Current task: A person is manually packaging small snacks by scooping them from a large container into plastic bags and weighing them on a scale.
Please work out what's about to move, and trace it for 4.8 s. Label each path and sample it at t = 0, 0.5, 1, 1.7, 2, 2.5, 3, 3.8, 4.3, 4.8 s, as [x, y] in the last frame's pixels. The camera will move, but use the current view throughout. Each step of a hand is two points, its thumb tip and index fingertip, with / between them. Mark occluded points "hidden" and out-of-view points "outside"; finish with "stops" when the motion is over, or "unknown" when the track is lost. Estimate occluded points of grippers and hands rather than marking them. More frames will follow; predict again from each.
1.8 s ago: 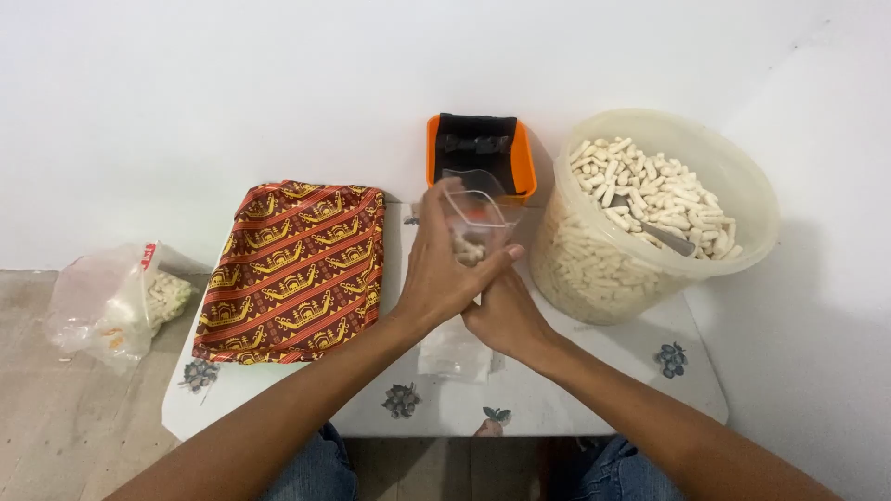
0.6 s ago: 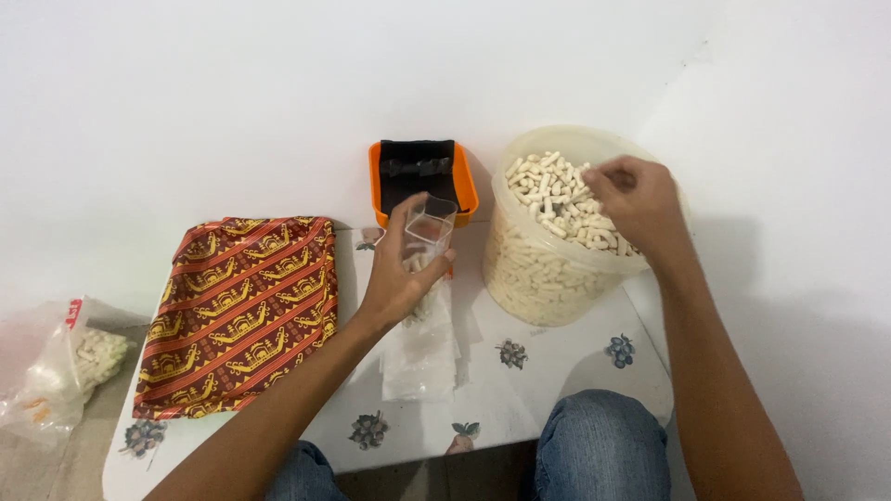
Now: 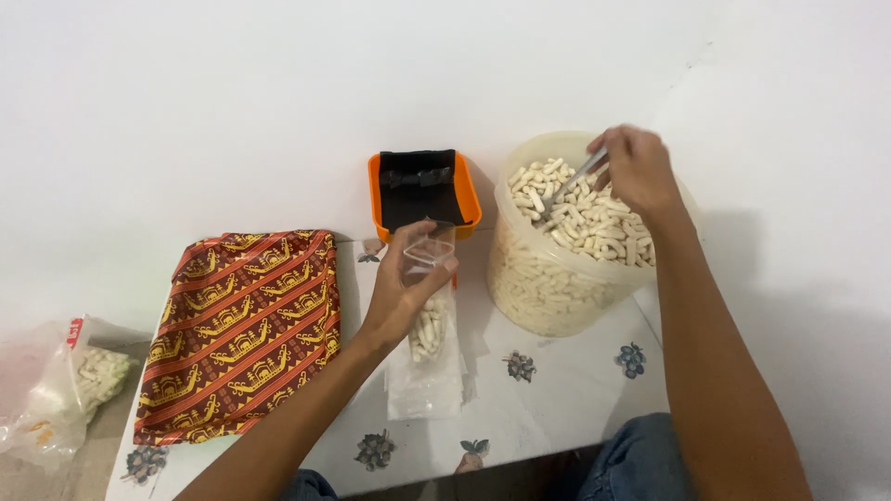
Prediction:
small clear zip bag of snacks: [429, 295] [444, 281] [441, 289] [436, 284] [439, 283] [440, 283] stops
metal spoon: [574, 181] [594, 182] [593, 175] [604, 158] [599, 188] [597, 192] [602, 182] [595, 174] [602, 194] [600, 188]
left hand: [455, 262]/[437, 223] [478, 267]/[462, 225] [469, 284]/[455, 248] [467, 282]/[442, 234] [473, 286]/[449, 241] [475, 289]/[449, 243] [473, 287]/[454, 250] [474, 288]/[451, 242] stops
right hand: [613, 136]/[589, 152] [638, 148]/[623, 157] [641, 144]/[626, 156] [649, 130]/[627, 142] [648, 157]/[627, 164] [644, 163]/[624, 169] [655, 155]/[636, 164] [633, 144]/[615, 161] [649, 168]/[626, 175] [653, 156]/[634, 165]

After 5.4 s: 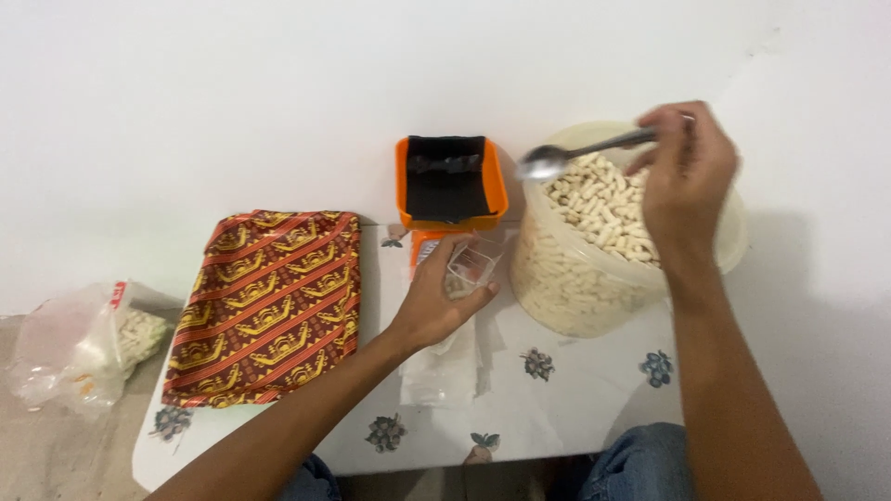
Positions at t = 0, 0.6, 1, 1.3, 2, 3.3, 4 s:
metal spoon: [599, 146] [633, 194] [636, 180] [569, 185] [656, 174] [642, 184] [541, 156]
small white snack piece: hidden [565, 213] [561, 196] [495, 222] [447, 202] stops
right hand: [673, 108]/[645, 125] [692, 167]/[665, 176] [705, 151]/[678, 159] [633, 143]/[607, 154] [728, 152]/[696, 159] [704, 167]/[680, 173] [606, 123]/[581, 132]

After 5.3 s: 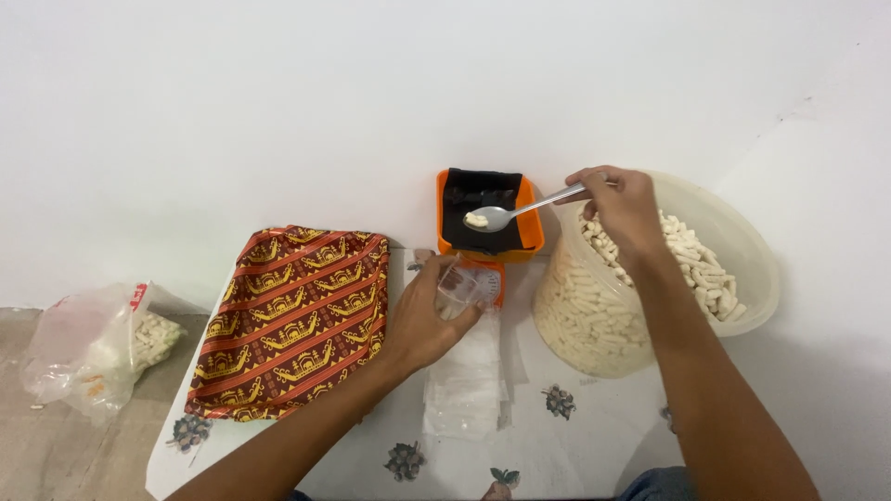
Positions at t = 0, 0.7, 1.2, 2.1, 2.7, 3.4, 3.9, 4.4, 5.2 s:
small clear zip bag of snacks: [461, 292] [475, 306] [474, 305] [492, 322] [533, 280] [509, 283] [490, 296] [487, 312] [476, 329]
metal spoon: [536, 205] [499, 283] [539, 252] [668, 271] stops
left hand: [481, 305]/[457, 262] [503, 322]/[496, 269] [491, 316]/[488, 259] [481, 256]/[494, 228] [567, 296]/[529, 239] [508, 266]/[505, 254] [492, 269]/[488, 260] [479, 298]/[483, 280] [464, 311]/[472, 294]
right hand: [586, 177]/[570, 181] [521, 268]/[503, 271] [606, 214]/[583, 226] [556, 271]/[574, 226] [543, 278]/[529, 222] [526, 249]/[510, 251] [506, 256]/[482, 263] [505, 273]/[480, 286] [494, 299]/[469, 296]

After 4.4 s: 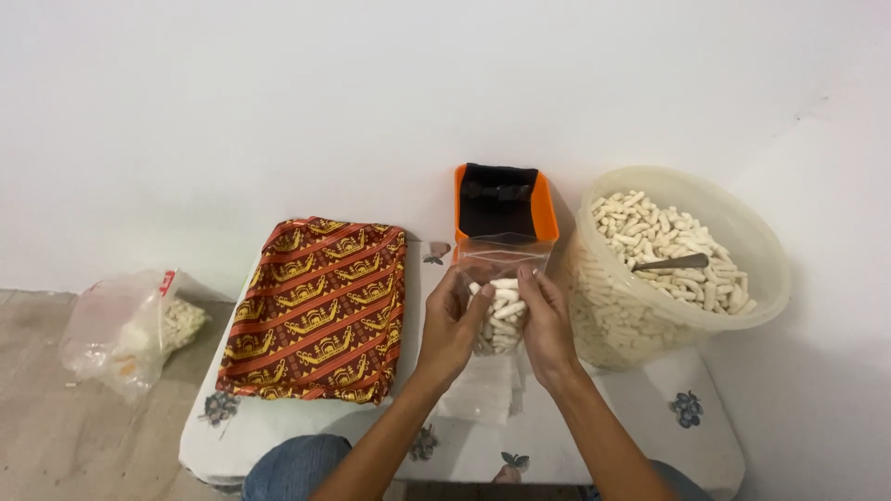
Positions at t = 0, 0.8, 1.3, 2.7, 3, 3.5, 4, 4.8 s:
small clear zip bag of snacks: [500, 299] [489, 315] [483, 327] [483, 335] [482, 318] [461, 318] [452, 334] [446, 326]
left hand: [493, 286]/[497, 269] [479, 298]/[486, 282] [478, 308]/[483, 293] [474, 304]/[478, 286] [506, 321]/[482, 271] [510, 327]/[419, 260] [458, 319]/[447, 273] [449, 330]/[446, 271]
right hand: [518, 262]/[493, 275] [507, 288]/[483, 285] [498, 298]/[478, 296] [491, 300]/[472, 305] [494, 313]/[486, 280] [442, 353]/[474, 288] [433, 379]/[452, 303] [428, 366]/[461, 301]

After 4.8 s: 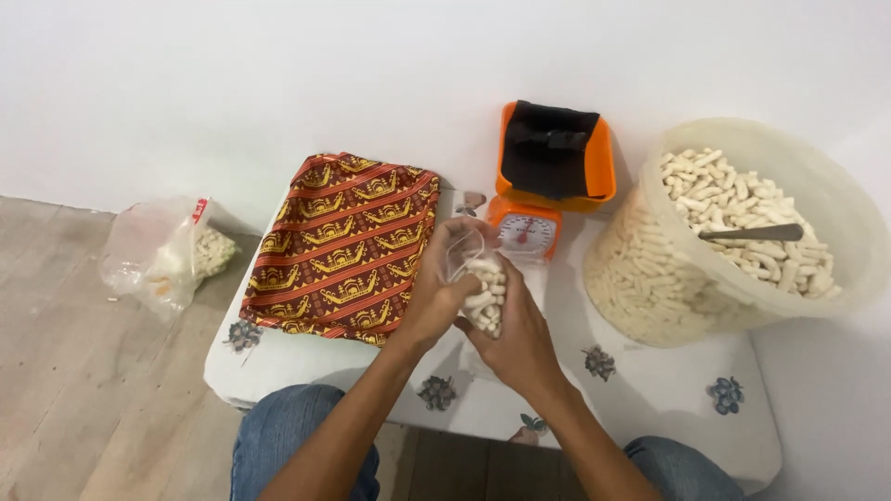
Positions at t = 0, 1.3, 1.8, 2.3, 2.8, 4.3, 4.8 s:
small clear zip bag of snacks: [477, 283] [497, 264] [533, 272] [539, 273] [551, 280] [545, 267] [544, 275]
metal spoon: [746, 234] [735, 230] [777, 222] [789, 220] [752, 228] [776, 231] [780, 206]
left hand: [481, 286]/[484, 222] [536, 283]/[507, 221] [567, 297]/[538, 241] [575, 292]/[545, 244] [587, 299]/[555, 248] [574, 287]/[560, 227] [579, 287]/[558, 228]
right hand: [454, 322]/[496, 257] [756, 211]/[746, 219] [832, 207]/[790, 217] [871, 202]/[821, 211] [834, 204]/[788, 218] [848, 207]/[803, 222] [855, 193]/[809, 201]

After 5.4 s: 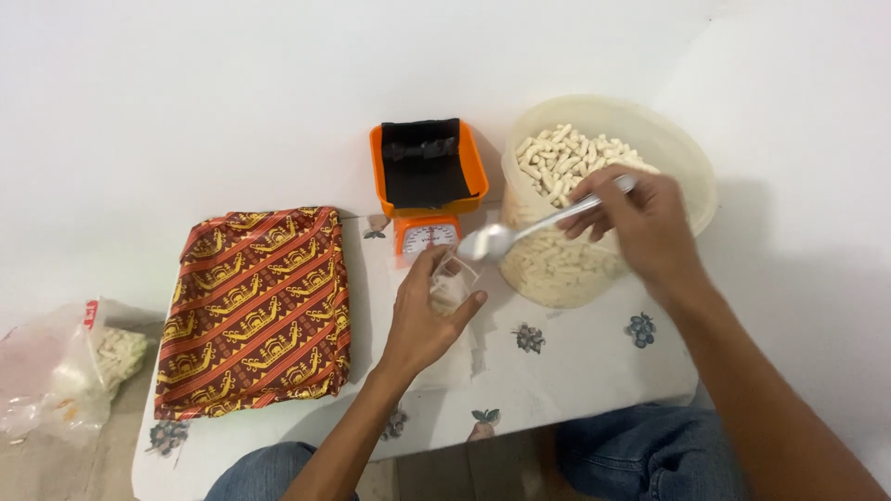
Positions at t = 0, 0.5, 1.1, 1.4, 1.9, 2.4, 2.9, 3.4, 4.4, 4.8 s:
small clear zip bag of snacks: [450, 285] [432, 246] [436, 261] [438, 264] [445, 274] [445, 278] [439, 288] [431, 274] [439, 296] [445, 293]
metal spoon: [550, 220] [593, 174] [621, 174] [622, 168] [612, 164] [472, 257] [472, 240] [626, 146] [618, 163] [545, 162]
left hand: [485, 294]/[454, 247] [464, 256]/[438, 212] [471, 278]/[446, 230] [469, 275]/[443, 225] [475, 282]/[458, 247] [481, 292]/[468, 247] [470, 290]/[465, 242] [451, 259]/[434, 231] [474, 284]/[455, 240] [483, 291]/[466, 247]
right hand: [600, 180]/[577, 201] [625, 149]/[613, 173] [673, 148]/[640, 165] [674, 141]/[642, 161] [665, 131]/[634, 155] [485, 233]/[476, 251] [499, 222]/[484, 236] [686, 125]/[651, 143] [678, 135]/[647, 153] [612, 130]/[577, 148]

